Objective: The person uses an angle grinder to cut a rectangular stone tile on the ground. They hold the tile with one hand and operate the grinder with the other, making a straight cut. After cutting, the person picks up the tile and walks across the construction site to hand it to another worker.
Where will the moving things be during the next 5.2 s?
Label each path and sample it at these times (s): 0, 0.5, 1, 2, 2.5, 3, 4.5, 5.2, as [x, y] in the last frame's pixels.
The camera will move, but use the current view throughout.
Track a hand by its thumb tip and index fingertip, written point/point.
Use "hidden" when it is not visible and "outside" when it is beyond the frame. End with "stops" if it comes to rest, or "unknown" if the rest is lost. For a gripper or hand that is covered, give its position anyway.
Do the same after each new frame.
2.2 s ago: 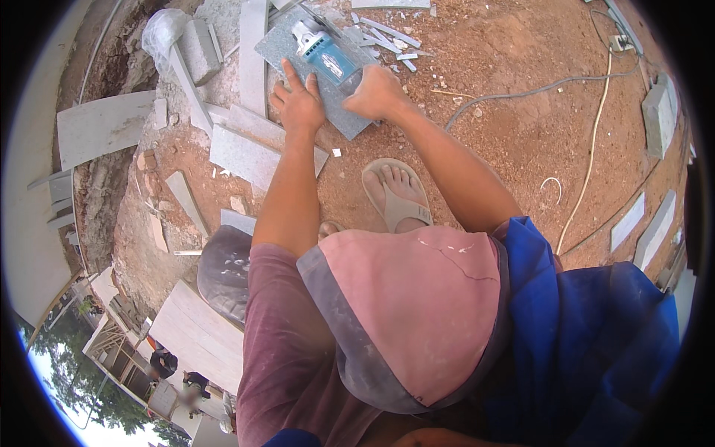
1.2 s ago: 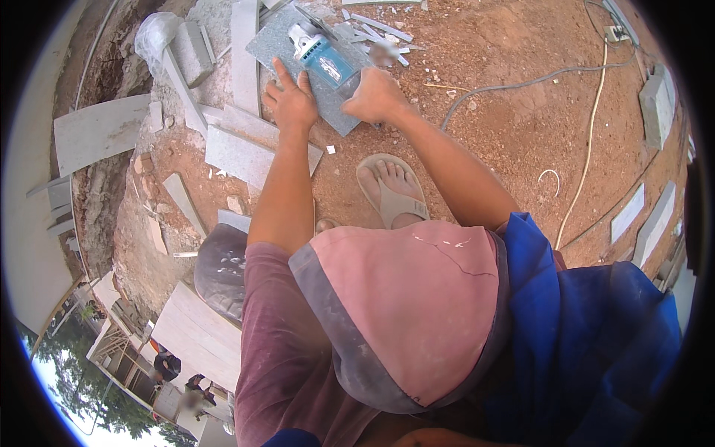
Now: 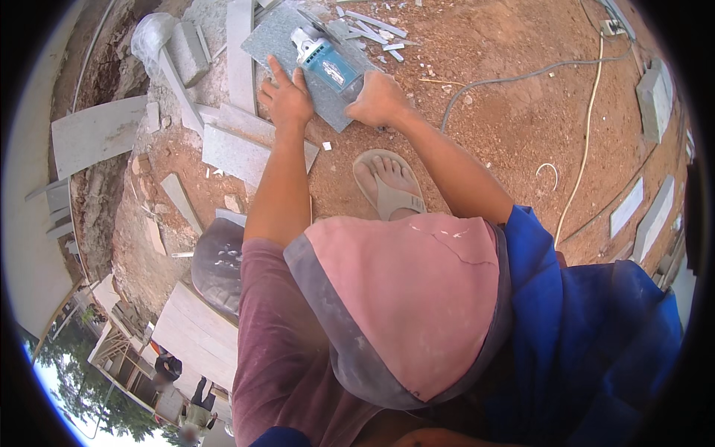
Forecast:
teal angle grinder: [327, 65] [332, 68] [335, 70] [342, 77] [346, 80] [351, 85] [367, 102] [372, 105]
right hand: [357, 106]/[370, 100] [363, 111]/[374, 105] [364, 115]/[378, 104] [371, 123]/[384, 109] [374, 127]/[390, 115] [380, 130]/[393, 119] [395, 146]/[407, 134] [394, 152]/[410, 136]

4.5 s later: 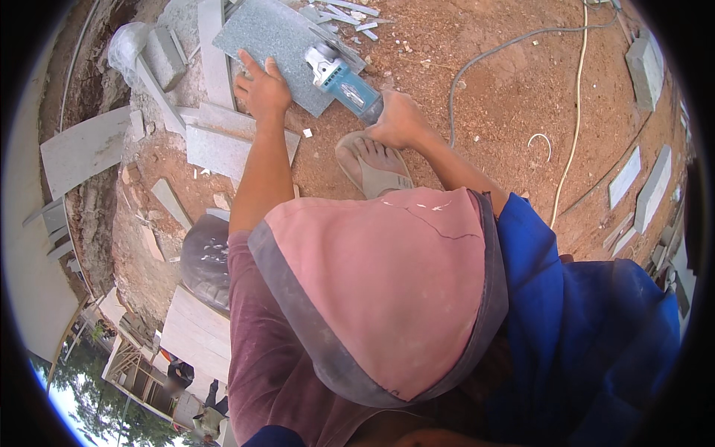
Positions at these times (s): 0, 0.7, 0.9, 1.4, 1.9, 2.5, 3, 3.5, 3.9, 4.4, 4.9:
teal angle grinder: [344, 85] [350, 88] [351, 89] [354, 91] [355, 94] [361, 98] [365, 102] [369, 106] [366, 99] [361, 92] [353, 85]
right hand: [377, 127]/[389, 114] [377, 134]/[393, 116] [375, 135]/[393, 117] [380, 137]/[395, 123] [381, 141]/[393, 121] [383, 144]/[399, 127] [392, 147]/[403, 128] [395, 149]/[408, 129] [394, 144]/[406, 124] [385, 135]/[400, 119] [378, 126]/[392, 109]

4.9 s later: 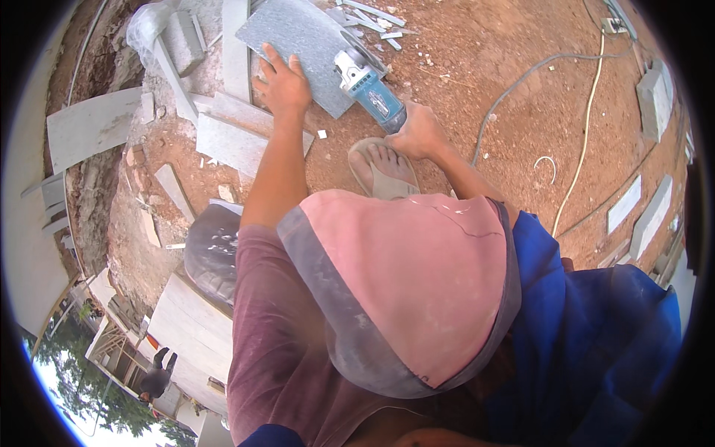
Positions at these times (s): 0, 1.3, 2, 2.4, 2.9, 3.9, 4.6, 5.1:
teal angle grinder: [371, 92] [345, 65] [335, 56] [332, 52] [324, 44] [306, 30] [295, 23] [272, 7]
right hand: [391, 135]/[406, 119] [371, 107]/[385, 92] [361, 97]/[377, 80] [357, 93]/[373, 77] [351, 85]/[366, 71] [333, 70]/[349, 58] [324, 59]/[340, 50] [300, 43]/[317, 38]

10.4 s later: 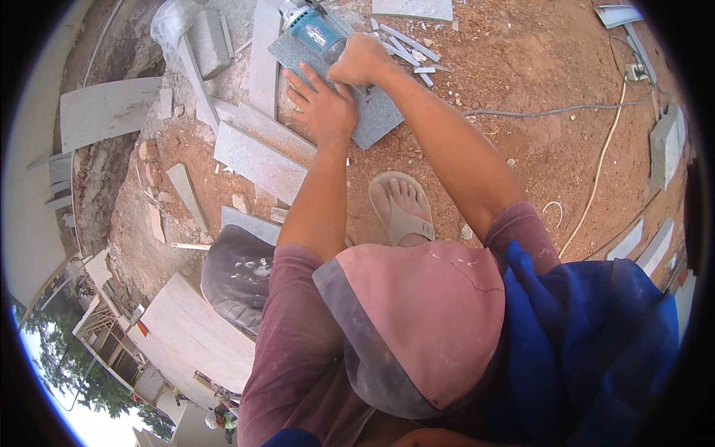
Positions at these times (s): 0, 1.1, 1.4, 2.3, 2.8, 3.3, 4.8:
right hand: [339, 73]/[355, 66] [341, 75]/[354, 66] [337, 76]/[352, 69] [346, 83]/[357, 78] [343, 77]/[356, 69] [354, 87]/[361, 80] [350, 87]/[361, 80]

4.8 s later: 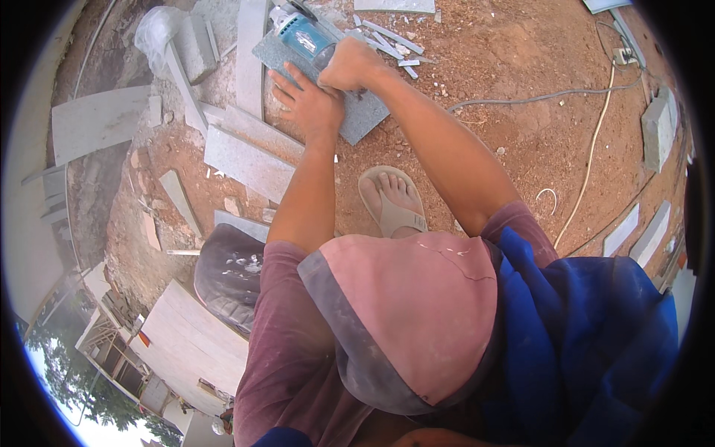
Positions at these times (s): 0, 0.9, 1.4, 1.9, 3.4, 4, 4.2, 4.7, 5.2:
teal angle grinder: [303, 36] [306, 38] [307, 37] [309, 41] [314, 42] [315, 45] [317, 46] stops
right hand: [335, 83]/[345, 76] [337, 84]/[348, 77] [337, 84]/[348, 76] [332, 84]/[350, 78] [331, 86]/[352, 78] [331, 89]/[355, 83] [332, 89]/[356, 82] [332, 90]/[357, 85] [333, 93]/[362, 89]

